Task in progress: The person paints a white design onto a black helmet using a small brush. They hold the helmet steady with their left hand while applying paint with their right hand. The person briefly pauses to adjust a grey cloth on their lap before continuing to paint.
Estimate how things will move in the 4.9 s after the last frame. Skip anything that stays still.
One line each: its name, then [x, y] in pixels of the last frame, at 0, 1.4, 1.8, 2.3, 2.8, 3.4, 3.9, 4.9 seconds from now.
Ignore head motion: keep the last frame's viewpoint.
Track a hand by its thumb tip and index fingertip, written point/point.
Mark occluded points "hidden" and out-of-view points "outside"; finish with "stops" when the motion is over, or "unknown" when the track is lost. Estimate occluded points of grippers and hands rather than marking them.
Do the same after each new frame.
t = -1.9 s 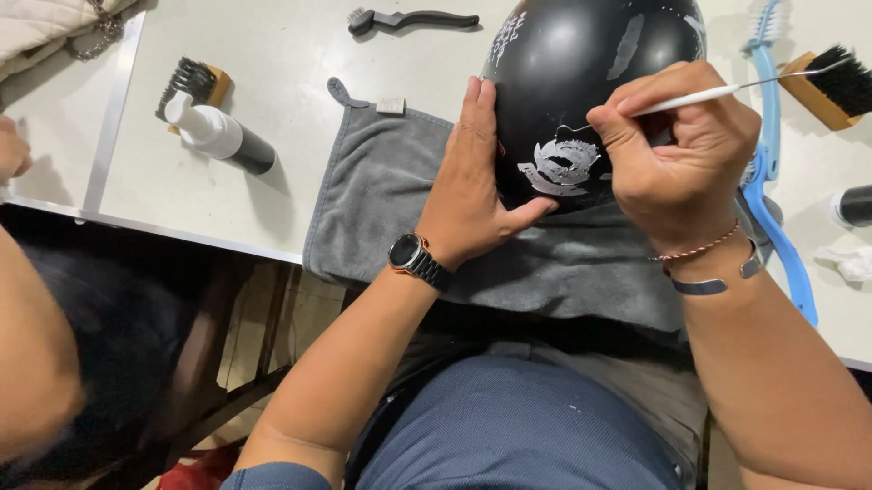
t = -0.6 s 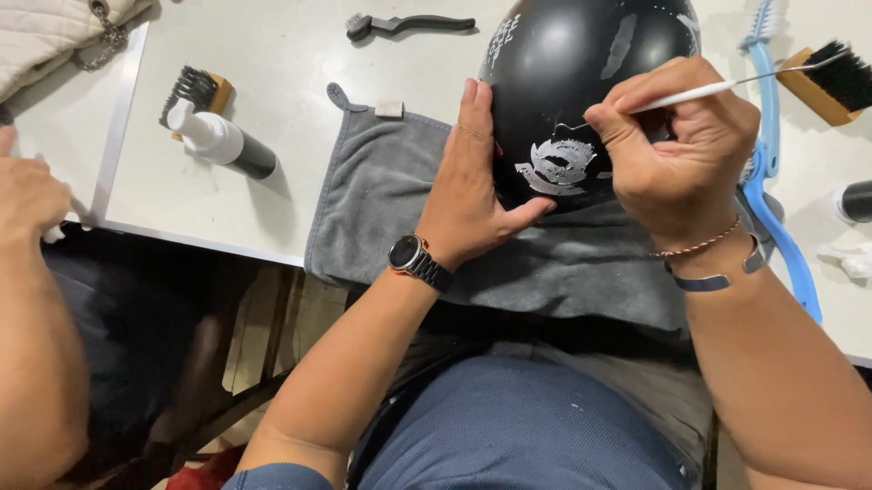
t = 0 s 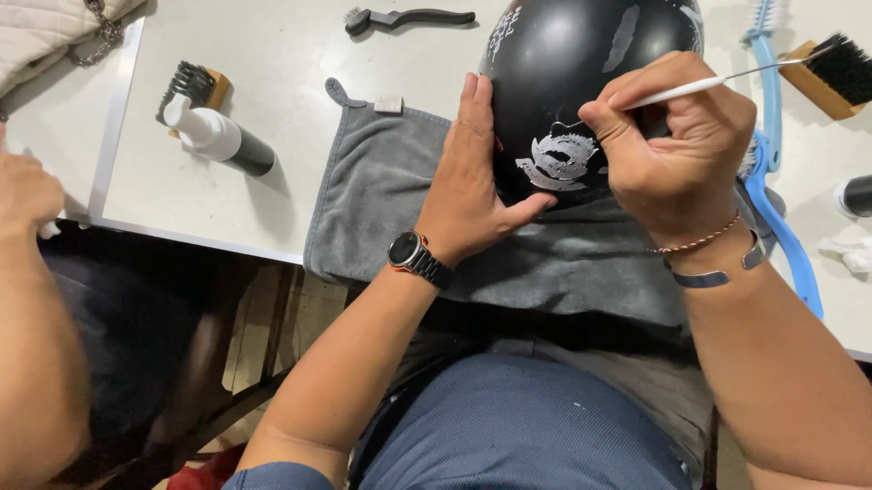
white-handled metal pick tool: [666, 95] [679, 94] [670, 98] [675, 96] [652, 100] [663, 92] [662, 95] [646, 104]

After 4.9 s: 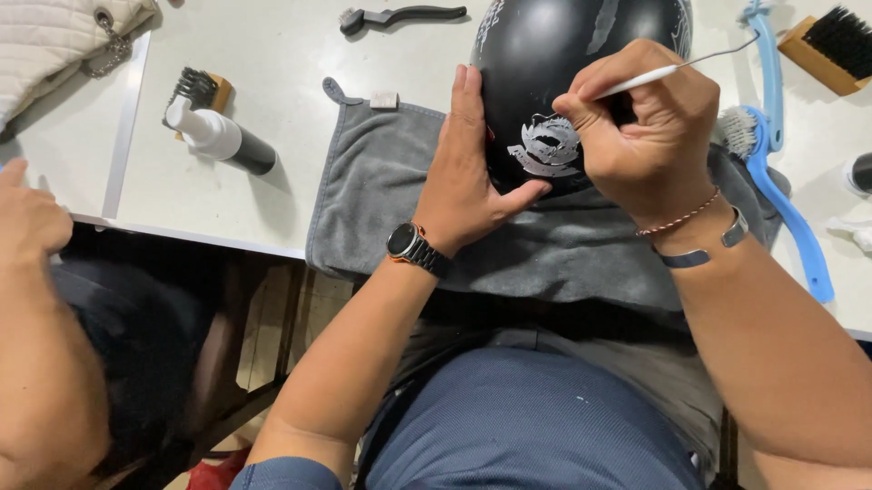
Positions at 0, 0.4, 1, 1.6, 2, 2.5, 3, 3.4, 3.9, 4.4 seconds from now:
white-handled metal pick tool: [628, 84] [645, 73] [694, 184] [671, 179] [689, 194] [735, 165] outside [585, 31] [587, 28] [581, 36]
black helmet with white designs: [582, 78] [584, 76] [583, 76] [584, 77] [589, 66] [584, 63] [579, 63] stops
right hand: [561, 85]/[584, 102] [569, 76]/[593, 88] [640, 195]/[654, 192] [639, 194]/[638, 194] [637, 200]/[654, 201] [673, 167]/[703, 167] [546, 57]/[568, 52] [535, 76]/[552, 79] [536, 74]/[554, 76] [537, 82]/[553, 80]

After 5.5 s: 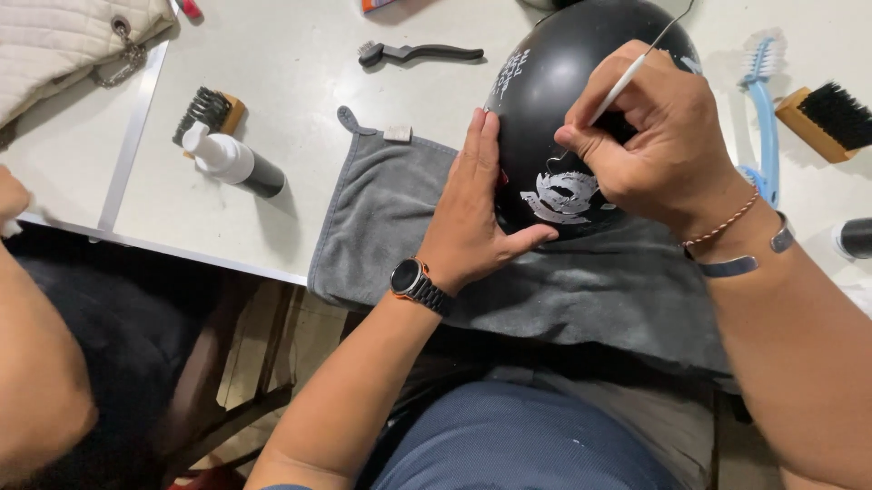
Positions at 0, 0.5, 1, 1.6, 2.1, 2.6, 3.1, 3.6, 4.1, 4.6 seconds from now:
white-handled metal pick tool: [614, 93] [617, 95] [607, 106] [609, 99] [597, 108] [604, 94] [599, 102] [604, 98] [615, 92] [594, 102]
right hand: [562, 124]/[582, 131] [562, 122]/[580, 133] [559, 133]/[575, 142] [559, 124]/[577, 130] [557, 128]/[573, 139] [555, 118]/[574, 127] [555, 122]/[569, 134] [558, 122]/[574, 134] [559, 119]/[581, 120] [544, 127]/[561, 136]

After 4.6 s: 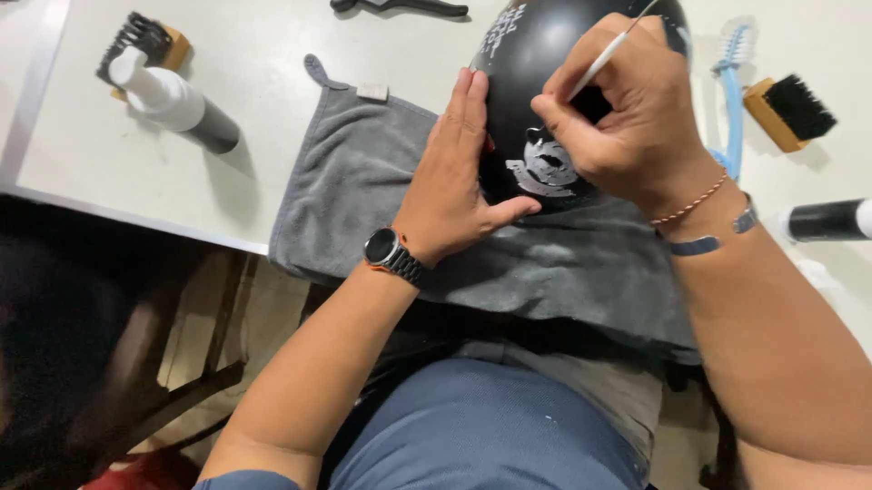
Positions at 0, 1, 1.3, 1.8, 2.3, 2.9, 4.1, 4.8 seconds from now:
white-handled metal pick tool: [594, 68] [610, 85] [606, 85] [609, 84] [608, 90] [607, 88] [596, 93] [624, 77]
right hand: [539, 92]/[558, 102] [549, 95]/[575, 116] [549, 91]/[572, 109] [550, 93]/[573, 111] [548, 94]/[570, 116] [549, 98]/[574, 117] [540, 104]/[565, 120] [555, 88]/[584, 103]

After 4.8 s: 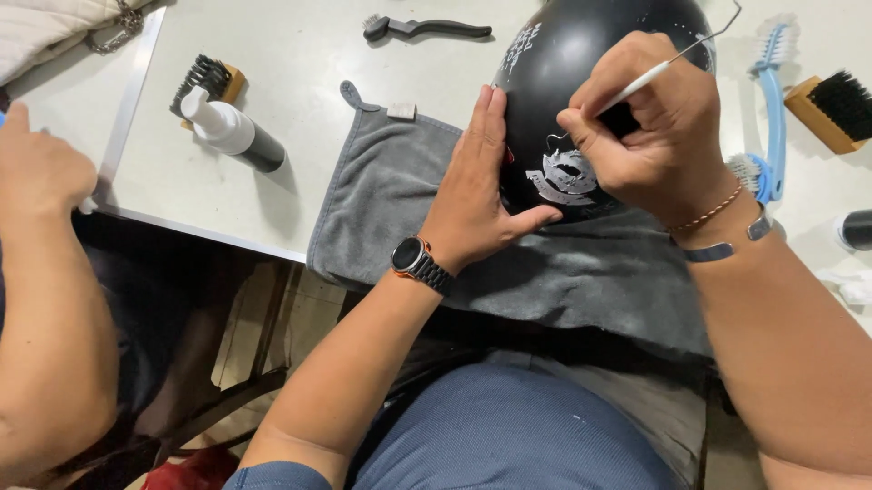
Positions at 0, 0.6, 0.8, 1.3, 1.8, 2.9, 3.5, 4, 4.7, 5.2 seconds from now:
white-handled metal pick tool: [628, 90] [615, 103] [622, 100] [618, 101] [615, 99] [666, 71] [607, 78] [605, 84] [601, 90] [600, 94]
right hand: [562, 103]/[589, 116] [557, 114]/[586, 133] [556, 111]/[589, 130] [560, 112]/[589, 135] [565, 114]/[588, 133] [590, 90]/[616, 106] [563, 111]/[589, 119] [563, 112]/[589, 120] [560, 114]/[581, 126] [561, 108]/[587, 128]

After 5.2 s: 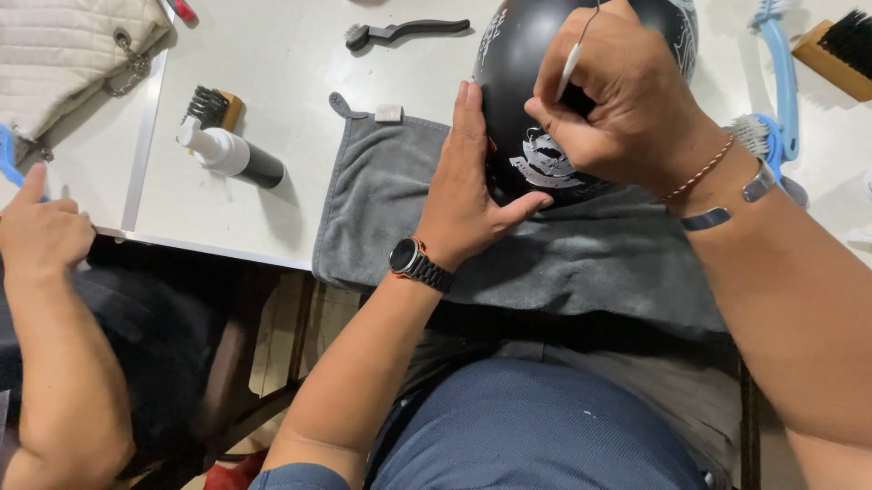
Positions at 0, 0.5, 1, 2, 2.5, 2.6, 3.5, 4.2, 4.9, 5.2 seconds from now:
white-handled metal pick tool: [567, 71] [566, 68] [566, 68] [569, 63] [571, 67] [580, 61] outside outside outside outside
left hand: [550, 199]/[474, 89] [550, 198]/[472, 90] [550, 199]/[472, 89] [551, 197]/[473, 87] [551, 197]/[472, 88] [549, 197]/[471, 88] [533, 146]/[547, 140] [491, 143]/[509, 152] [382, 91]/[386, 88] [427, 106]/[426, 106]
right hand: [532, 91]/[556, 108] [530, 94]/[555, 105] [530, 99]/[559, 107] [534, 91]/[557, 101] [531, 94]/[553, 107] [540, 84]/[555, 103] [553, 26]/[584, 35] [552, 28]/[582, 40] [572, 27]/[603, 22] [565, 27]/[587, 38]

